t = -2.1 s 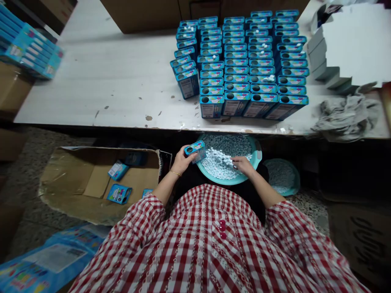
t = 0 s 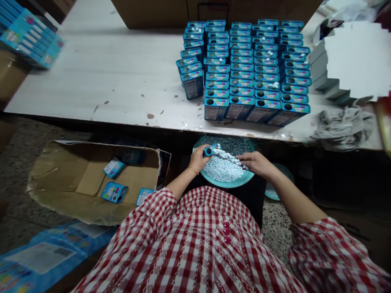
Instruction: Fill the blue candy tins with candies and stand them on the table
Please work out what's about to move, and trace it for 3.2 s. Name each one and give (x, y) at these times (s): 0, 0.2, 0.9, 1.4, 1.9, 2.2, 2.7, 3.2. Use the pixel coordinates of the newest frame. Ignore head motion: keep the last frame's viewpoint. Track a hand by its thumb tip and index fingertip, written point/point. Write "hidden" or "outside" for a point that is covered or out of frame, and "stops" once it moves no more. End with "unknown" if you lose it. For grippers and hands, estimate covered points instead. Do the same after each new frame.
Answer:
blue candy tin: (211, 151) (217, 154) (206, 151) (202, 146) (217, 154) (217, 154) (206, 151) (202, 147)
left hand: (211, 155)/(210, 147) (214, 159)/(216, 150) (208, 155)/(204, 148) (205, 151)/(200, 144) (215, 158)/(216, 149) (216, 158)/(215, 149) (207, 156)/(203, 148) (204, 152)/(199, 145)

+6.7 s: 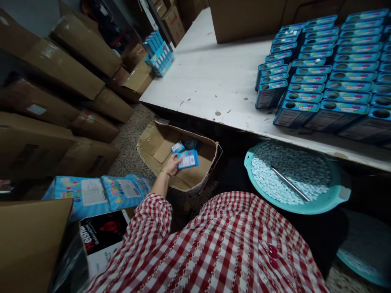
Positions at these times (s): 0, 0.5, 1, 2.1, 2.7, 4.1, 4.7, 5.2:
blue candy tin: (188, 159) (237, 178) (242, 189) (253, 166) (251, 162) (282, 168) (275, 160) (261, 155)
narrow metal scoop: (290, 184) (290, 184) (290, 184) (295, 166) (295, 180) (295, 169) (313, 173) (281, 180)
left hand: (186, 158)/(183, 156) (232, 166)/(233, 161) (240, 198)/(243, 181) (253, 163)/(247, 159) (251, 163)/(245, 155) (274, 172)/(279, 163) (272, 167)/(270, 157) (261, 159)/(254, 150)

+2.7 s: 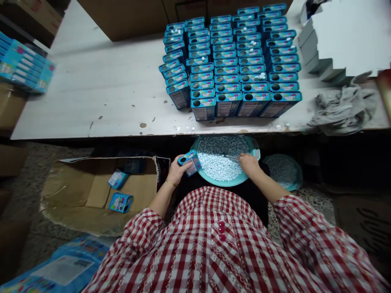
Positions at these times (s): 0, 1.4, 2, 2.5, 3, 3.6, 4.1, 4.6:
blue candy tin: (190, 163) (217, 154) (208, 151) (196, 152) (210, 153) (202, 151) (195, 151) (208, 152)
narrow metal scoop: (231, 156) (222, 154) (235, 150) (223, 161) (223, 156) (233, 150) (225, 164) (221, 156)
left hand: (192, 163)/(186, 156) (214, 160)/(214, 150) (209, 158)/(205, 149) (199, 155)/(192, 148) (210, 158)/(209, 149) (205, 157)/(200, 149) (197, 154)/(190, 148) (208, 158)/(205, 148)
right hand: (240, 160)/(238, 162) (232, 154)/(231, 157) (249, 153)/(241, 152) (229, 162)/(224, 161) (236, 158)/(228, 160) (243, 154)/(236, 152) (229, 165)/(223, 164) (234, 158)/(226, 158)

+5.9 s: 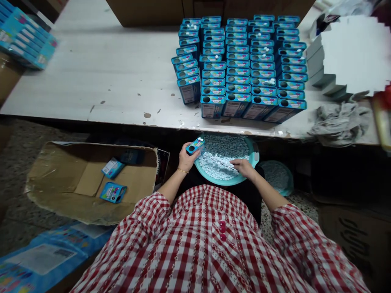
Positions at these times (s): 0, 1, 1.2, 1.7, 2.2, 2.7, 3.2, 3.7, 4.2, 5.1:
blue candy tin: (195, 146) (211, 152) (211, 152) (213, 151) (199, 150) (210, 154) (185, 122) (189, 97) stops
blue candy tin: (113, 192) (113, 192) (113, 192) (113, 192) (113, 192) (113, 192) (113, 192) (113, 192) (118, 184) (195, 190)
narrow metal scoop: (221, 162) (227, 154) (240, 155) (237, 158) (228, 161) (230, 159) (238, 163) (238, 159) (225, 157) (225, 163)
left hand: (199, 151)/(193, 145) (211, 158)/(212, 148) (210, 160)/(210, 149) (216, 156)/(211, 147) (200, 155)/(198, 147) (207, 159)/(210, 150) (189, 128)/(182, 116) (117, 134)/(104, 131) (127, 187)/(112, 178) (193, 210)/(198, 185)
right hand: (233, 166)/(227, 164) (244, 157)/(237, 158) (255, 158)/(247, 157) (248, 163)/(242, 160) (237, 165)/(230, 163) (246, 163)/(237, 161) (250, 167)/(242, 165) (244, 167)/(243, 163) (232, 162)/(230, 160) (230, 166)/(222, 165)

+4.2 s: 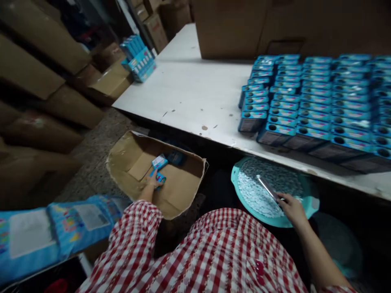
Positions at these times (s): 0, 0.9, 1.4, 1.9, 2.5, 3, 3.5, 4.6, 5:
blue candy tin: (159, 178) (234, 216) (243, 178) (268, 185) (256, 176) (247, 172) (261, 178) (247, 171) (251, 171)
narrow metal scoop: (268, 190) (267, 196) (269, 191) (286, 194) (293, 192) (264, 196) (282, 190) (264, 196) (280, 194)
left hand: (166, 183)/(157, 171) (232, 238)/(240, 212) (247, 187)/(242, 173) (266, 192)/(267, 181) (257, 184)/(255, 173) (251, 176)/(244, 167) (258, 184)/(259, 173) (251, 177)/(244, 169) (253, 177)/(249, 167)
right hand: (278, 199)/(274, 195) (273, 202)/(262, 197) (281, 203)/(274, 201) (305, 201)/(291, 199) (313, 200)/(300, 195) (272, 202)/(262, 199) (300, 200)/(286, 196) (271, 202)/(262, 198) (291, 204)/(281, 199)

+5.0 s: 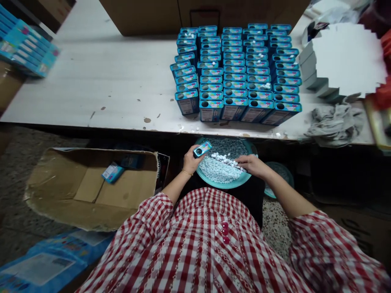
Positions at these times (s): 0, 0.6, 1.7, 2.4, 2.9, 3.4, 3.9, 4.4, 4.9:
blue candy tin: (202, 150) (214, 154) (203, 152) (212, 155) (203, 153) (188, 109) stops
blue candy tin: (112, 173) (112, 173) (112, 173) (112, 173) (112, 173) (112, 173) (112, 169) (117, 172) (166, 178)
narrow metal scoop: (228, 160) (220, 155) (227, 160) (224, 155) (240, 162) (234, 165) (232, 157) (228, 162) (234, 150)
left hand: (205, 154)/(201, 147) (213, 159)/(212, 150) (206, 156)/(201, 149) (212, 160)/(210, 152) (204, 159)/(202, 149) (188, 117)/(178, 105) (118, 169)/(105, 163) (123, 174)/(113, 167) (167, 186)/(174, 162)
right hand: (236, 165)/(230, 164) (226, 155)/(226, 152) (236, 165)/(229, 164) (235, 156)/(233, 155) (249, 167)/(243, 167) (241, 170)/(237, 169) (234, 166)/(237, 161) (230, 169)/(232, 165) (243, 159)/(239, 154)

